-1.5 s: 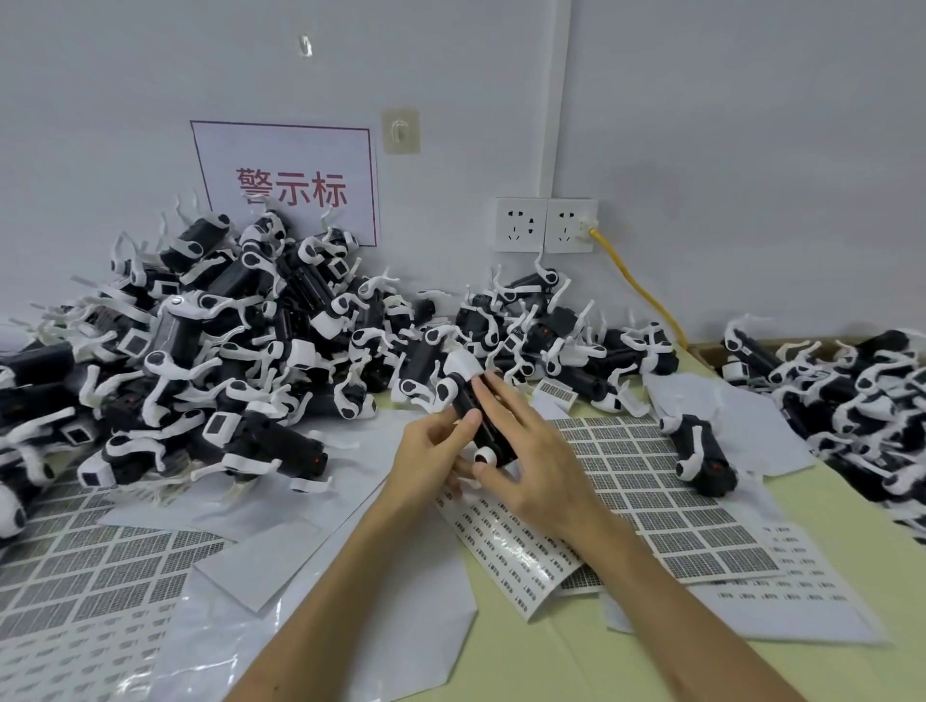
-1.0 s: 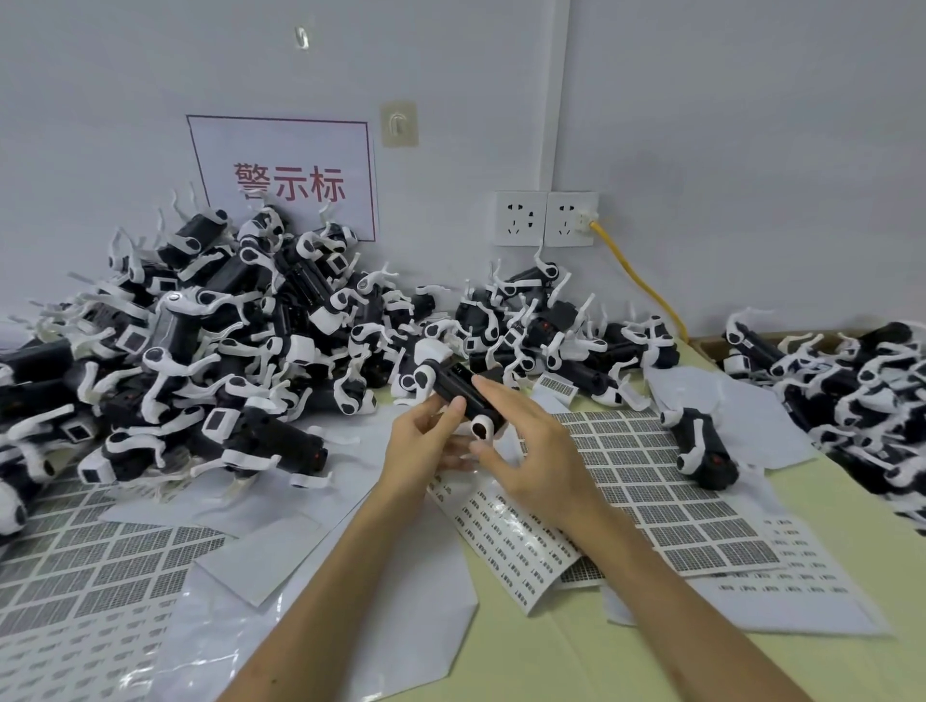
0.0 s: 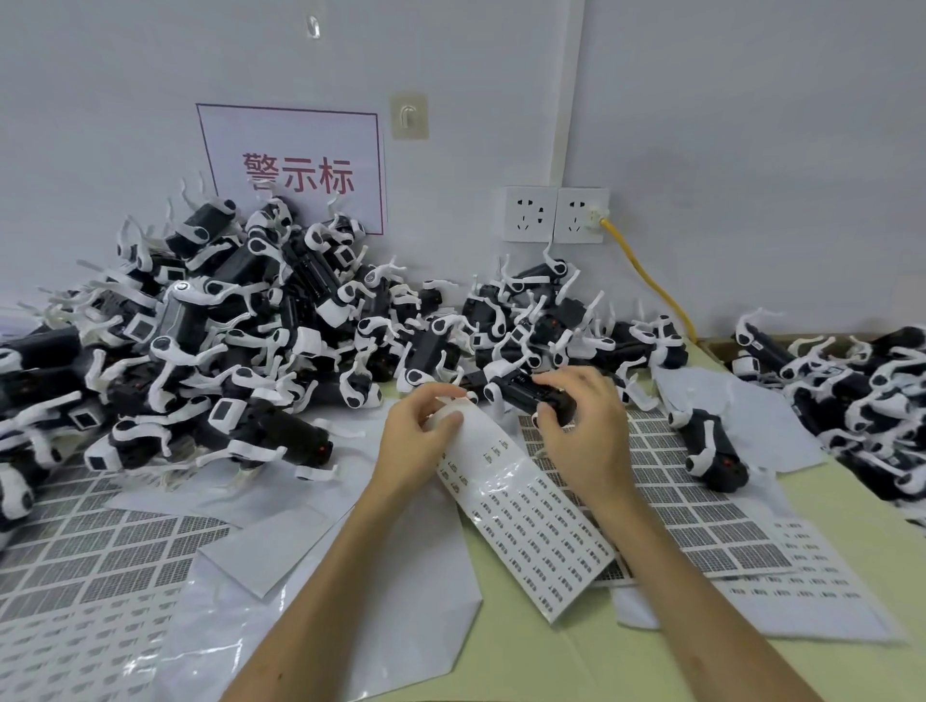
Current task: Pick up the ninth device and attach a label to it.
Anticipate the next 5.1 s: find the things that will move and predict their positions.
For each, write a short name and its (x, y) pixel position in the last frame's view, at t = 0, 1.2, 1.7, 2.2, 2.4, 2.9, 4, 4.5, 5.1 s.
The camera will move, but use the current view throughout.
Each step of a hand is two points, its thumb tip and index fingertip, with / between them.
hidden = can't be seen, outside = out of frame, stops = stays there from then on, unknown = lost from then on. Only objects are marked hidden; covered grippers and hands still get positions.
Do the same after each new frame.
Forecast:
glossy sheet of small labels: (521, 507) (519, 495) (519, 501) (519, 501) (519, 502) (519, 507) (526, 538) stops
small white label: hidden hidden hidden hidden hidden (496, 440) (493, 422) (494, 423) (482, 424)
left hand: (453, 415)/(466, 396) (452, 417)/(460, 401) (449, 413)/(460, 399) (447, 413)/(460, 400) (449, 413)/(461, 402) (448, 415)/(460, 407) (494, 420)/(491, 424) (500, 421)/(496, 427) (473, 426)/(487, 427)
right hand: (545, 406)/(537, 377) (498, 446)/(492, 430) (501, 446)/(497, 439) (504, 441)/(494, 433) (503, 443)/(497, 438) (502, 444)/(498, 439) (504, 426)/(501, 398) (498, 427)/(493, 418) (530, 395)/(532, 401)

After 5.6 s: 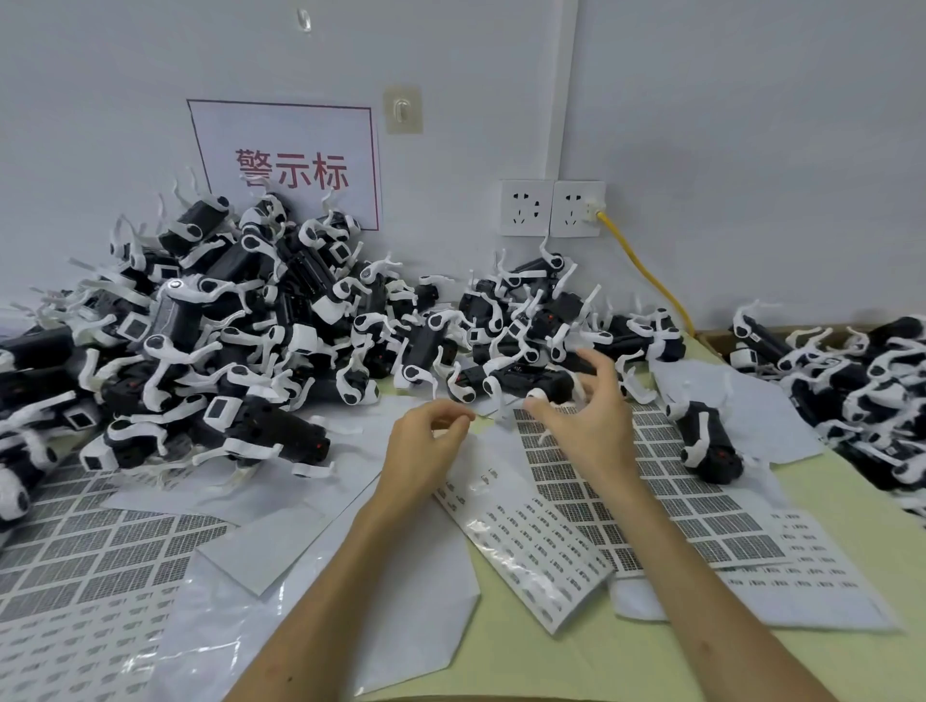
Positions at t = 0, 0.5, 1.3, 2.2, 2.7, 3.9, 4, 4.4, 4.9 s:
black and white robot dog device: (538, 384) (525, 376) (509, 412) (484, 411) (485, 415) (487, 418) (486, 417) (495, 412) (498, 414)
left hand: (462, 417)/(475, 418) (433, 372)/(454, 389) (511, 429)/(524, 417) (509, 429)/(494, 403) (515, 436)/(491, 404) (514, 441)/(491, 409) (515, 439)/(493, 407) (514, 431)/(514, 407) (513, 430)/(518, 420)
right hand: (524, 399)/(573, 350) (566, 359)/(549, 359) (534, 370)/(538, 356) (511, 400)/(506, 400) (503, 404)/(501, 407) (504, 406)/(512, 420) (504, 404)/(531, 430) (504, 400)/(507, 423) (511, 400)/(513, 430)

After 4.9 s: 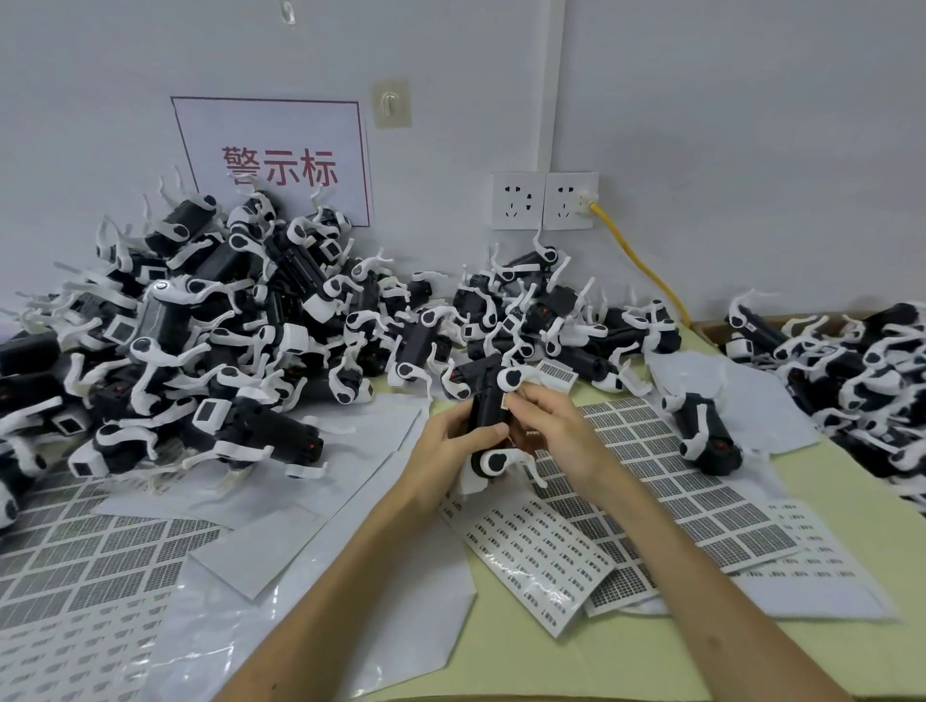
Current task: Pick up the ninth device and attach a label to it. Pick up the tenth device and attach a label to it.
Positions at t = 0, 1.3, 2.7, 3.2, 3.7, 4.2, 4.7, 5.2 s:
black and white robot dog device: (263, 431) (263, 431) (263, 431) (251, 426) (371, 330) (456, 391) (365, 376) (425, 404)
glossy sheet of small labels: (524, 544) (524, 544) (524, 544) (524, 544) (524, 544) (524, 544) (510, 530) (525, 438)
left hand: (507, 426)/(513, 416) (424, 367)/(493, 414) (364, 396)/(398, 400) unknown
right hand: (505, 396)/(508, 426) (516, 404)/(506, 378) (547, 372)/(532, 373) (223, 470)/(233, 366) (392, 302)/(394, 292) (492, 348)/(472, 358) (465, 463)/(452, 424) (528, 372)/(518, 360)

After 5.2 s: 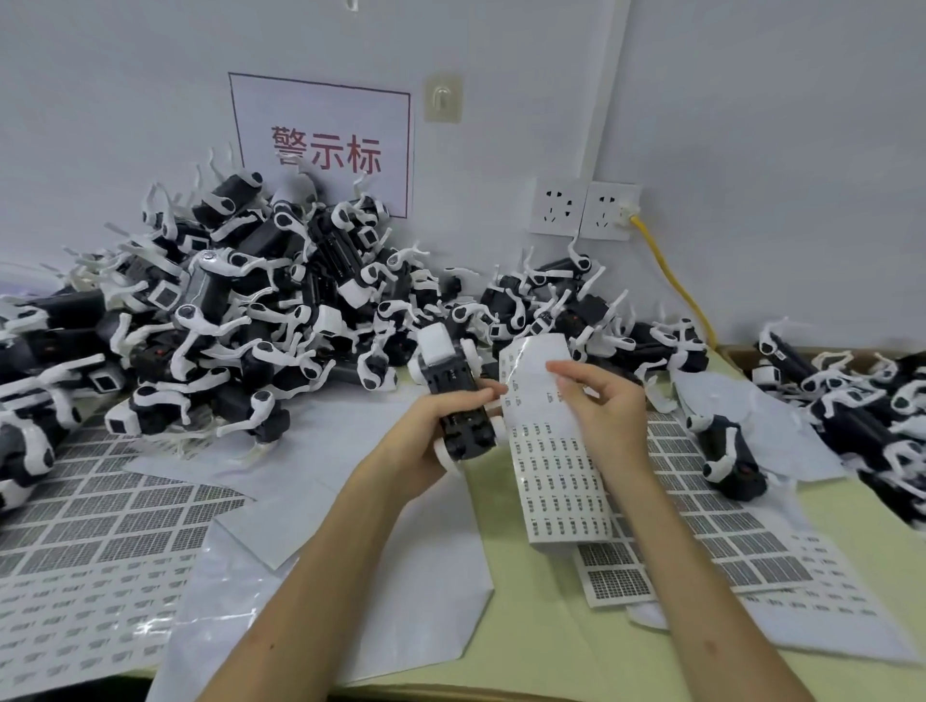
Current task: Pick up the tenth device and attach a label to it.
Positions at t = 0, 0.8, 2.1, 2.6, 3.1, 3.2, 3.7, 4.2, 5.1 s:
black and white robot dog device: (456, 398) (455, 401) (459, 407) (466, 409) (472, 416) (472, 415) (464, 404) (467, 406) (448, 390)
glossy sheet of small labels: (553, 441) (544, 441) (533, 449) (534, 447) (534, 446) (537, 446) (528, 441) (530, 440) (514, 479)
left hand: (496, 399)/(510, 393) (495, 413)/(504, 392) (496, 427)/(514, 397) (503, 431)/(525, 399) (507, 440)/(526, 391) (509, 438)/(529, 388) (504, 427)/(516, 380) (506, 427)/(519, 383) (486, 408)/(485, 395)
right hand: (559, 377)/(551, 363) (526, 414)/(521, 387) (523, 412)/(524, 401) (523, 405)/(527, 389) (528, 404)/(529, 399) (530, 403)/(530, 396) (531, 405)/(523, 397) (531, 401)/(528, 384) (548, 399)/(532, 390)

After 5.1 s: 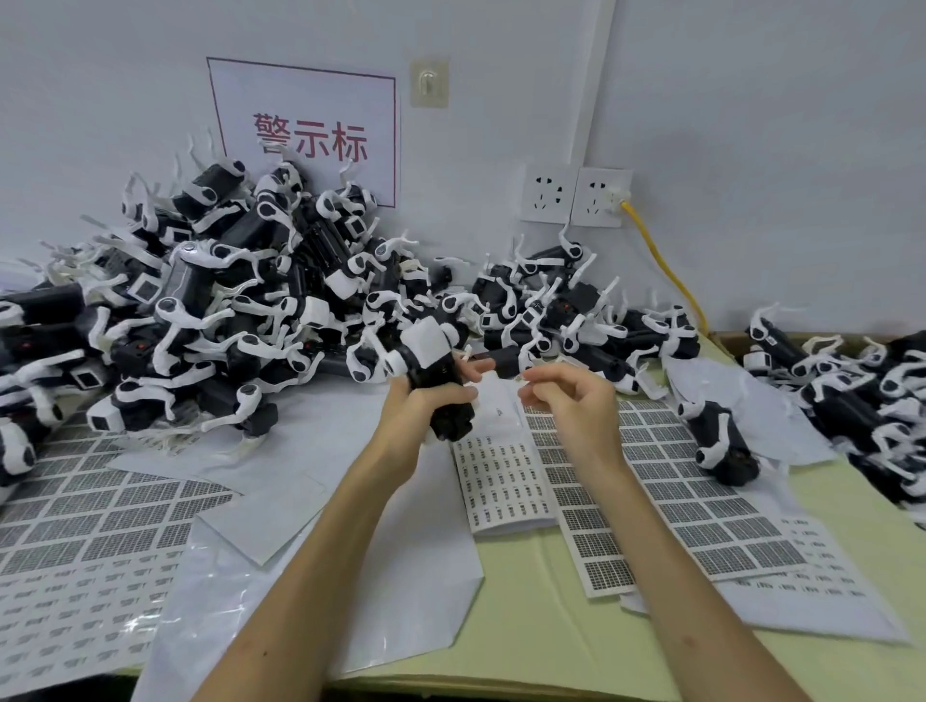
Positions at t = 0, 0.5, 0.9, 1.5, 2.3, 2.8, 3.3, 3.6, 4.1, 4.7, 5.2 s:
black and white robot dog device: (437, 381) (458, 397) (457, 395) (444, 387) (492, 347) (515, 401) (477, 377) (486, 398) stops
left hand: (476, 398)/(474, 385) (494, 418)/(494, 407) (493, 416)/(495, 405) (483, 390)/(480, 376) (497, 401)/(513, 383) (496, 377)/(521, 402) (492, 389)/(491, 378) (506, 412)/(499, 396) (513, 421)/(497, 395) (518, 425)/(499, 390) (519, 426)/(499, 387)
right hand: (539, 388)/(523, 379) (535, 389)/(518, 381) (522, 383)/(517, 384) (504, 387)/(504, 391) (529, 357)/(564, 331) (559, 338)/(553, 349) (556, 358)/(533, 367) (513, 380)/(508, 383) stops

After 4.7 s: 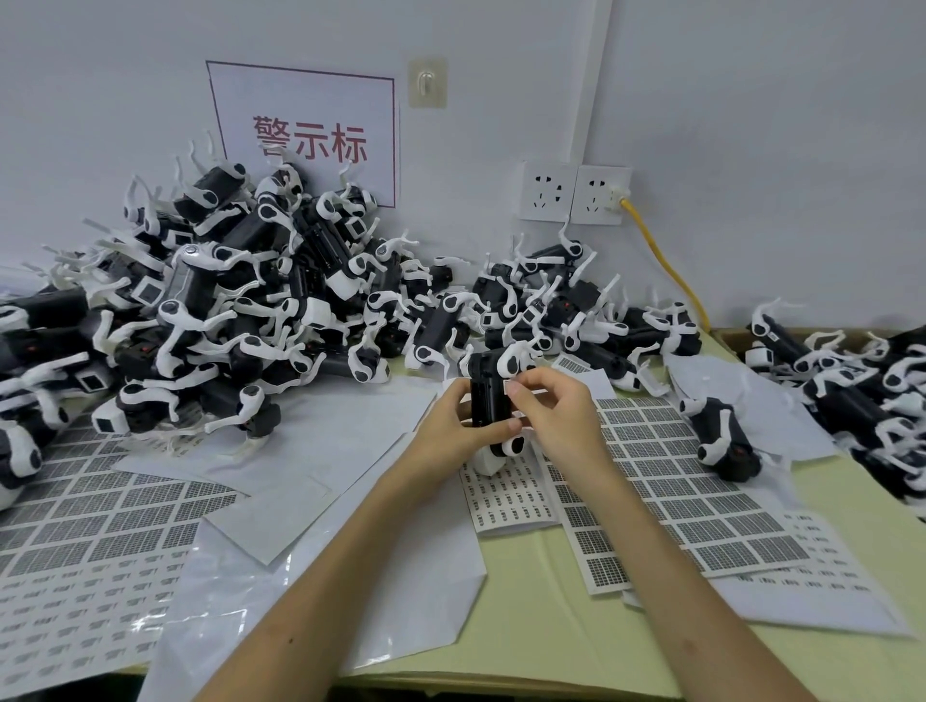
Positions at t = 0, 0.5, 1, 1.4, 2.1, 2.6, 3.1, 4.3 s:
black and white robot dog device: (491, 400) (491, 400) (492, 401) (488, 392) (493, 404) (494, 401) (493, 400) (494, 434)
left hand: (520, 423)/(500, 389) (521, 424)/(500, 386) (521, 426)/(503, 386) (502, 401)/(506, 388) (507, 412)/(516, 402) (506, 409)/(513, 404) (503, 409)/(511, 412) (517, 393)/(536, 413)
right hand: (512, 383)/(509, 384) (513, 383)/(510, 385) (510, 386)/(514, 398) (508, 380)/(504, 396) (505, 386)/(509, 403) (507, 387)/(516, 412) (504, 389)/(515, 414) (524, 397)/(504, 378)

